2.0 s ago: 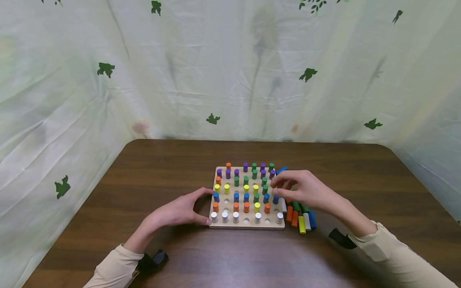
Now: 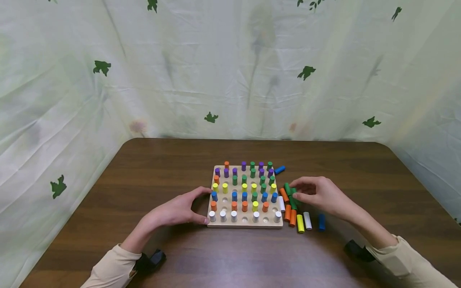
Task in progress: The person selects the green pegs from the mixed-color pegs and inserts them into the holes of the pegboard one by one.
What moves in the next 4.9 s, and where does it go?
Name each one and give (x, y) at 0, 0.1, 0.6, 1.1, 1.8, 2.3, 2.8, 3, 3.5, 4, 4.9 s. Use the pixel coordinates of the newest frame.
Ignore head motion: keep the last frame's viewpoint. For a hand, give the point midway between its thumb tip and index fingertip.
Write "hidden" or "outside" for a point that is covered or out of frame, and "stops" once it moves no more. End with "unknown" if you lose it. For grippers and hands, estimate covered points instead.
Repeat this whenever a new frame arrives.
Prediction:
green peg: (294, 192) (291, 193) (285, 198) (280, 203) (277, 206) stops
blue peg: (322, 222) (322, 222) (318, 222) (312, 220) stops
right hand: (285, 192) (283, 192) (276, 198) (273, 203) (270, 206) (270, 205) (279, 200) (283, 201) (285, 201) (283, 200) (285, 196)

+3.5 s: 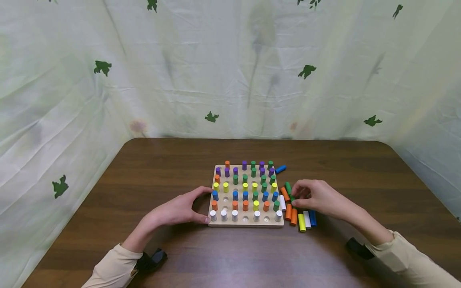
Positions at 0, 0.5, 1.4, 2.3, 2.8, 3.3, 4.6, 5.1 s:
green peg: (293, 200) (293, 199) (293, 195) (283, 199) (275, 204) (270, 211) (268, 216) (267, 216)
right hand: (286, 200) (284, 199) (286, 195) (274, 198) (267, 202) (264, 210) (261, 214) (271, 198)

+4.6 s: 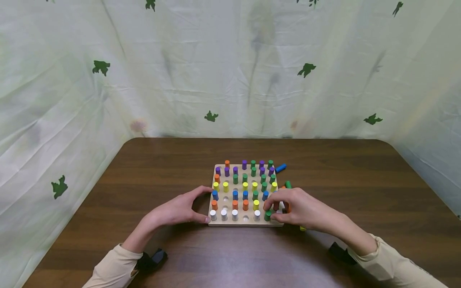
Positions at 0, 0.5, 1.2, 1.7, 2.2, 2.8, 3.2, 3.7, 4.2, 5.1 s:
green peg: (288, 185) (288, 185) (288, 185) (288, 187) (288, 186) (289, 185) (290, 181) (288, 178) (282, 182) (265, 186)
right hand: (261, 214) (271, 198) (284, 186) (282, 182) (280, 183) (281, 184) (282, 179) (280, 178) (274, 181) (259, 186)

